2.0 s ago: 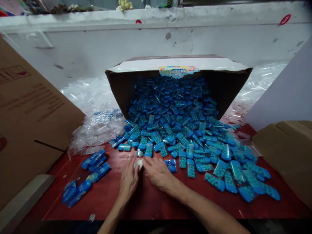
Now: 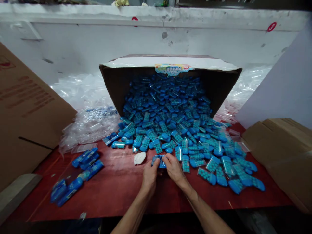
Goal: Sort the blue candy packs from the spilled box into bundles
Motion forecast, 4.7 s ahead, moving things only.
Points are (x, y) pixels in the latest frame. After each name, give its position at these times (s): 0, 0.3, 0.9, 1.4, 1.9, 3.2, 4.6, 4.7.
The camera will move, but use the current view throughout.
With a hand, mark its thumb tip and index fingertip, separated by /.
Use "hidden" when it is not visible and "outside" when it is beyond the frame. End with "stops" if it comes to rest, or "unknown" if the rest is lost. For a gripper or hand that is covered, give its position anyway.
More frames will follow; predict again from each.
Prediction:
blue candy pack: (179, 153) (179, 153) (179, 153) (179, 153) (177, 147) (171, 172) (165, 172) (164, 172)
blue printed wrapper sleeve: (159, 162) (161, 160) (163, 166) (161, 168) (158, 170) (160, 169) stops
left hand: (160, 158)/(161, 162) (159, 160)/(160, 161) (158, 165)/(158, 168) (156, 164)/(158, 167) (154, 166)/(156, 170) (154, 166)/(155, 171) (161, 168)/(166, 165) (161, 169)/(166, 166)
right hand: (164, 157)/(163, 163) (169, 154)/(166, 160) (167, 165)/(167, 169) (175, 157)/(176, 155) (178, 151)/(176, 141) (174, 171)/(178, 166) (171, 175)/(169, 164) (171, 175)/(170, 165)

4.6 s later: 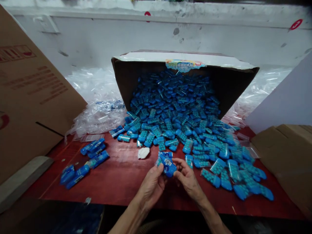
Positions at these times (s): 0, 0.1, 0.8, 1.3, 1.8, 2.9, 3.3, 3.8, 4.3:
blue candy pack: (169, 168) (168, 168) (97, 162) (78, 163) stops
blue printed wrapper sleeve: (165, 163) (164, 163) (94, 162) (76, 163) stops
blue printed wrapper sleeve: hidden hidden (168, 153) (168, 153) (163, 156) (163, 159) (163, 158) (166, 161) (172, 167)
left hand: (164, 163)/(169, 161) (165, 164)/(169, 162) (93, 162)/(106, 154) (145, 159)/(144, 151) (159, 163)/(158, 161) (160, 159)/(157, 157) (164, 159)/(164, 164) (167, 161)/(167, 164) (167, 164)/(168, 168)
right hand: (174, 172)/(173, 161) (174, 171)/(173, 162) (161, 164)/(158, 162) (154, 158)/(153, 155) (171, 155)/(169, 157) (171, 155)/(168, 156) (167, 159)/(166, 156) (169, 159)/(168, 163) (171, 160)/(172, 167)

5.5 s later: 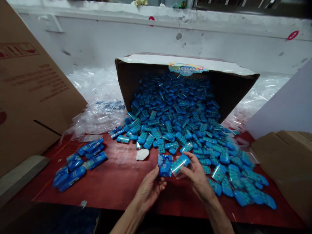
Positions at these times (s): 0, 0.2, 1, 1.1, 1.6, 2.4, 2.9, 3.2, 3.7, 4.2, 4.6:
blue candy pack: (181, 164) (181, 166) (180, 170) (181, 170) (180, 171) (168, 173) (171, 177) (173, 178) (170, 173) (104, 160) (96, 160)
blue printed wrapper sleeve: (165, 169) (165, 169) (163, 171) (163, 171) (163, 170) (164, 169) (169, 173) (171, 174) (168, 171) (102, 161) (94, 160)
left hand: (160, 168)/(161, 170) (159, 168)/(161, 170) (158, 167)/(162, 170) (158, 167)/(162, 170) (157, 166)/(162, 168) (164, 170)/(166, 167) (167, 171)/(173, 169) (170, 174)/(176, 171) (168, 172)/(174, 169) (108, 162)/(118, 157) (148, 160)/(146, 152)
right hand: (182, 167)/(184, 154) (181, 168)/(185, 156) (181, 175)/(188, 163) (181, 176)/(189, 164) (180, 177)/(189, 166) (175, 179)/(174, 170) (174, 187)/(179, 159) (178, 192)/(176, 159) (173, 184)/(176, 166) (170, 178)/(168, 169) (170, 179)/(166, 172)

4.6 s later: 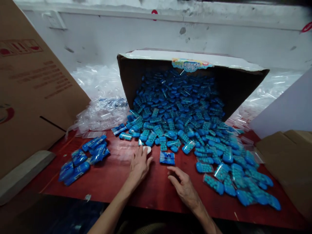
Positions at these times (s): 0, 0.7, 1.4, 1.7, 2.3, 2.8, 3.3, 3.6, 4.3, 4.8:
blue printed wrapper sleeve: (167, 158) (166, 158) (165, 159) (165, 159) (162, 159) (157, 159) (166, 157) (165, 158) (160, 156) (164, 159)
left hand: (150, 156)/(149, 148) (160, 163)/(160, 158) (167, 157)/(166, 161) (167, 158)/(166, 161) (164, 157)/(164, 160) (159, 156)/(158, 158) (167, 154)/(166, 154) (165, 154)/(165, 154) (160, 153)/(161, 153) (164, 156)/(164, 155)
right hand: (172, 176)/(168, 168) (172, 158)/(170, 157) (172, 157)/(171, 150) (171, 152)/(168, 154) (172, 153)/(170, 151) (172, 155)/(168, 154) (176, 154)/(174, 149) (177, 151)/(175, 150) (176, 159)/(173, 157) (174, 158)/(172, 155)

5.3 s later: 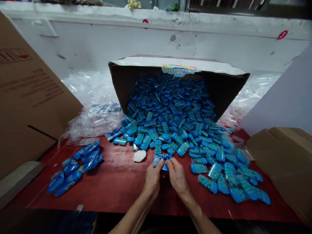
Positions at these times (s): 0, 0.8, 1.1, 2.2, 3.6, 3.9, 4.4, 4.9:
blue candy pack: (183, 149) (185, 148) (182, 154) (178, 164) (176, 168) (172, 171) (165, 170) (167, 171)
blue printed wrapper sleeve: (162, 162) (162, 167) (163, 165) (163, 170) (161, 168) (161, 169) (162, 168) (164, 168)
left hand: (164, 160)/(164, 164) (159, 163)/(160, 169) (158, 163)/(160, 167) (157, 165)/(161, 171) (157, 167)/(160, 169) (158, 166)/(160, 169) (159, 165)/(162, 165) (162, 166)/(169, 165)
right hand: (168, 161)/(168, 168) (185, 151)/(181, 150) (184, 159)/(183, 154) (182, 160)/(181, 153) (180, 171)/(185, 164) (177, 175)/(182, 166) (169, 175)/(169, 167) (170, 181)/(168, 156)

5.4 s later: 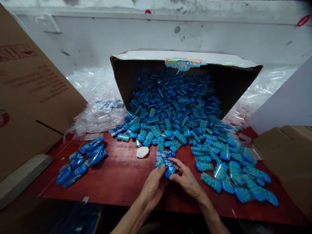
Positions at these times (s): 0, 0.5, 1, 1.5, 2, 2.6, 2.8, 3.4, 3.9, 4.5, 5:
blue candy pack: (168, 169) (164, 171) (112, 145) stops
blue candy pack: (205, 166) (205, 166) (205, 166) (205, 166) (205, 166) (201, 166) (197, 168) (189, 168) (182, 168) (178, 171) (175, 173)
blue printed wrapper sleeve: (166, 166) (161, 167) (112, 145) stops
blue printed wrapper sleeve: hidden hidden (163, 167) (164, 163) (167, 165) (169, 164) (170, 162) (164, 163) (162, 165) stops
left hand: (165, 164)/(171, 165) (163, 167)/(167, 168) (123, 160)/(128, 158) (164, 163)/(164, 163) (166, 161)/(167, 163) (166, 160)/(166, 165) (167, 159)/(167, 161) (160, 160)/(161, 165) (158, 161)/(161, 168) (157, 160)/(161, 166) (158, 161)/(164, 168)
right hand: (171, 177)/(169, 159) (169, 177)/(165, 163) (171, 167)/(168, 163) (170, 164)/(168, 160) (169, 162)/(169, 168) (198, 158)/(200, 153) (190, 157)/(192, 152) (189, 151)/(186, 148) (181, 171)/(180, 161) (176, 175)/(172, 163) (175, 179)/(171, 167)

